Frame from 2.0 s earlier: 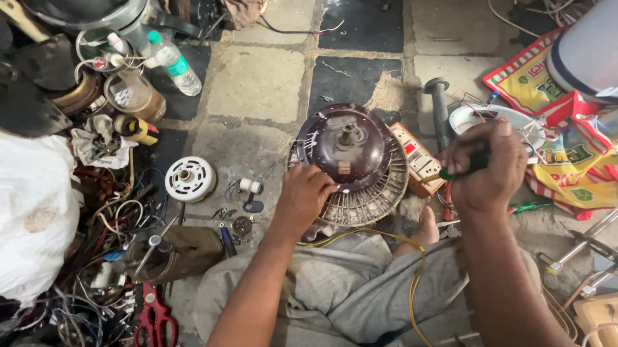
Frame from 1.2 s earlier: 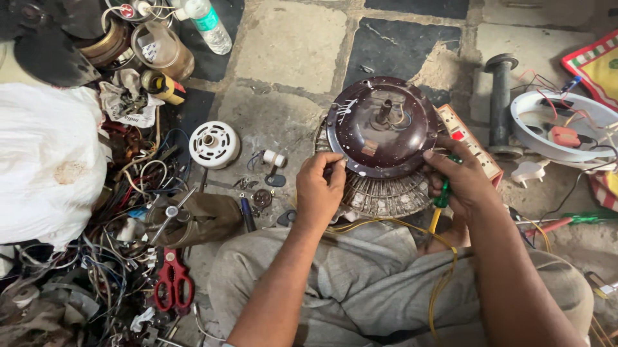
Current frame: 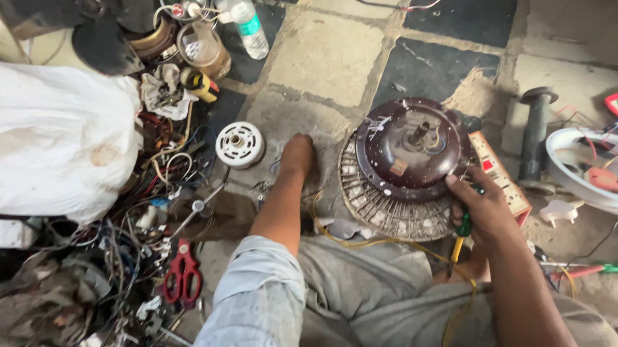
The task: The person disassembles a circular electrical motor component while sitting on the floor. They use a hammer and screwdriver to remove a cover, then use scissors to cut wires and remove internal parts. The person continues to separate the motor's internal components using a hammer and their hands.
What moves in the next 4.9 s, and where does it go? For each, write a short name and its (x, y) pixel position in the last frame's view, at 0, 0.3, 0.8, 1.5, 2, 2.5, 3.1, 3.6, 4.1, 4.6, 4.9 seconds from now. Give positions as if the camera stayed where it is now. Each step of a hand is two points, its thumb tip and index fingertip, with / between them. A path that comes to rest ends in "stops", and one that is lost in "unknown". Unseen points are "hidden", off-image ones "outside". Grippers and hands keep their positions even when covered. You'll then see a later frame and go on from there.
green-handled screwdriver: (463, 231) (463, 220) (454, 247) (519, 153) (497, 160) (500, 148) (504, 153) (487, 162) (504, 156) stops
left hand: (306, 146)/(308, 143) (295, 140)/(299, 135) (362, 128)/(355, 127) (397, 131)/(377, 97) (398, 133)/(382, 98) (454, 174)/(456, 150) (463, 174)/(457, 147) (462, 174)/(458, 145) stops
right hand: (451, 180)/(453, 169) (451, 175)/(462, 152) (450, 192)/(451, 182) (589, 93)/(565, 102) (561, 115)/(514, 133) (576, 109)/(520, 132) (582, 111)/(528, 142) (536, 133)/(494, 160) (568, 119)/(516, 153) (582, 119)/(534, 126) (559, 106)/(513, 132)

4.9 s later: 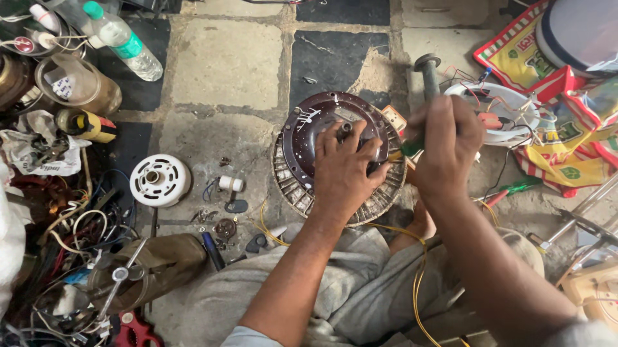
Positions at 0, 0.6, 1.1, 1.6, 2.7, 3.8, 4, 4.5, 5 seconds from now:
maroon round motor cover: (336, 143) (336, 143) (336, 143) (336, 143) (336, 143) (336, 143) (336, 143) (348, 149) (341, 164)
green-handled screwdriver: (412, 147) (414, 142) (411, 142) (414, 146) (437, 163) (424, 205) (426, 203) (427, 203) (487, 188)
left hand: (387, 166)/(378, 140) (389, 167)/(379, 142) (391, 166)/(381, 140) (391, 172)/(380, 141) (385, 170)/(393, 142) (344, 187)/(334, 186) (236, 205)/(228, 194) (366, 135)/(357, 126) (343, 139)/(340, 132)
right hand: (446, 99)/(417, 126) (435, 104)/(399, 133) (457, 106)/(416, 131) (411, 125)/(422, 119) (459, 162)/(438, 142) (425, 218)/(426, 196) (423, 209)/(427, 189) (424, 212)/(428, 190) (470, 199)/(477, 180)

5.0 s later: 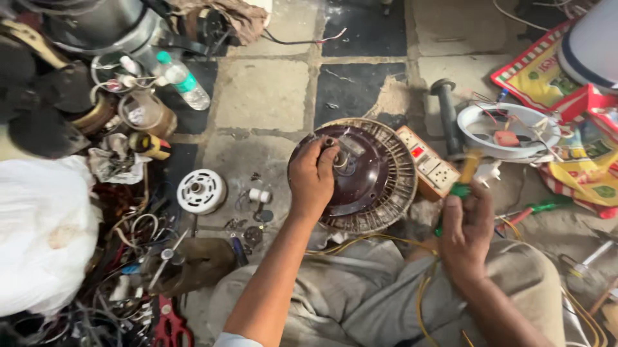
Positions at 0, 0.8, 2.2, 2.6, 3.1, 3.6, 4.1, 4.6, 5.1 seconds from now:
maroon round motor cover: (339, 171) (338, 167) (339, 165) (339, 165) (339, 165) (345, 162) (343, 148) (349, 150) (347, 156)
green-handled screwdriver: (460, 190) (392, 215) stops
flanged metal rod used as hammer: (449, 120) (449, 120) (509, 138) (473, 210) (469, 215) (428, 216) (438, 173) (507, 166) (538, 165)
left hand: (333, 146)/(331, 140) (356, 146)/(326, 119) (338, 171)/(331, 109) (464, 174)/(487, 186) (332, 175)/(324, 135) (358, 152)/(327, 116) (362, 152)/(329, 101) (369, 153)/(336, 104) (368, 149)/(329, 106)
right hand: (452, 202)/(460, 186) (406, 199)/(412, 182) (487, 122)/(513, 109) (503, 277)/(504, 242) (449, 287)/(443, 269) (407, 257)/(413, 248) (427, 210)/(460, 184) (470, 193)/(488, 183) (475, 181)/(485, 190)

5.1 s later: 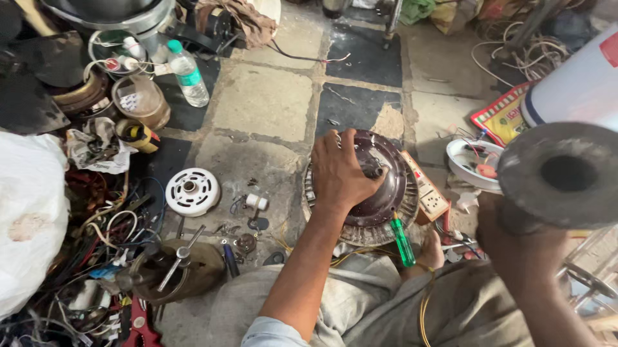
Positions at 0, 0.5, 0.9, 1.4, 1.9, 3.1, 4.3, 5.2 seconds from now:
flanged metal rod used as hammer: (541, 198) (432, 197) (438, 192) (497, 177) (457, 180) (463, 200) stops
left hand: (383, 173)/(351, 130) (382, 174)/(351, 132) (378, 179)/(349, 132) (377, 168)/(347, 135) (369, 165)/(338, 142) (342, 179)/(344, 148) (341, 169)/(341, 146) (327, 154)/(324, 143)
right hand: (485, 209)/(492, 218) (452, 233)/(459, 206) (454, 226)/(466, 193) (488, 202)/(508, 200) (454, 203)/(471, 197) (372, 187)/(371, 167) (375, 197)/(397, 151) (414, 182)/(408, 172)

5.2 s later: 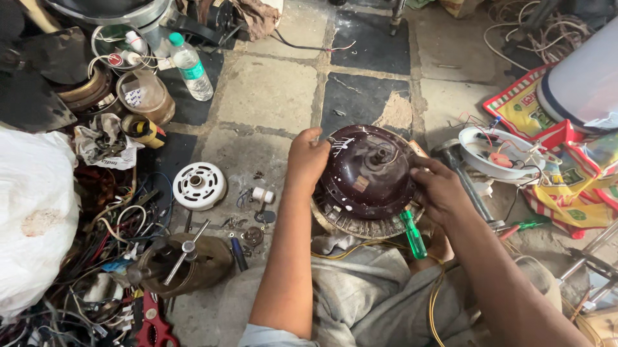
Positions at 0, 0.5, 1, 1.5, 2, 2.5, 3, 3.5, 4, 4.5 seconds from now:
right hand: (415, 170)/(409, 160) (378, 178)/(384, 157) (382, 158)/(387, 156) (370, 141)/(384, 137) (386, 180)/(389, 166) (382, 149)/(386, 143) (382, 184)/(384, 160) (383, 152)/(390, 148) (387, 156)/(388, 156) (381, 151)/(388, 148)

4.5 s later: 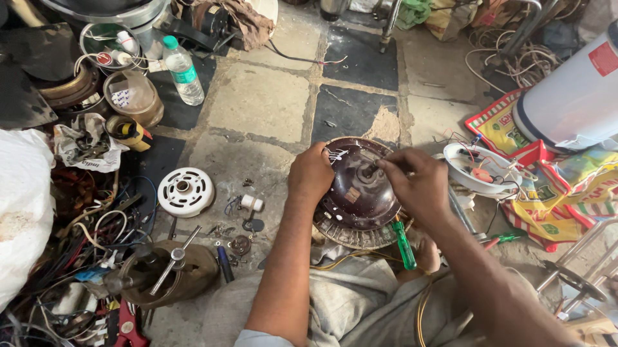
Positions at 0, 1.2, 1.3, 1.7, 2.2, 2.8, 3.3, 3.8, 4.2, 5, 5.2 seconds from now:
maroon round motor cover: (359, 182) (436, 94) (474, 60) (302, 263) (345, 298) (354, 324) outside (328, 329) (309, 328) (254, 187) (262, 194)
left hand: (326, 151)/(326, 146) (347, 121)/(332, 83) (334, 118)/(316, 75) (232, 265)/(267, 232) (273, 289)/(301, 255) outside/(335, 326) outside outside/(182, 314) outside (235, 186)/(225, 165) (239, 182)/(233, 166)
right hand: (382, 164)/(389, 162) (513, 109)/(512, 97) (585, 98)/(595, 82) outside/(340, 330) (398, 309)/(387, 286) outside/(352, 314) outside outside outside/(295, 330) (379, 213)/(375, 195) (378, 213)/(378, 202)

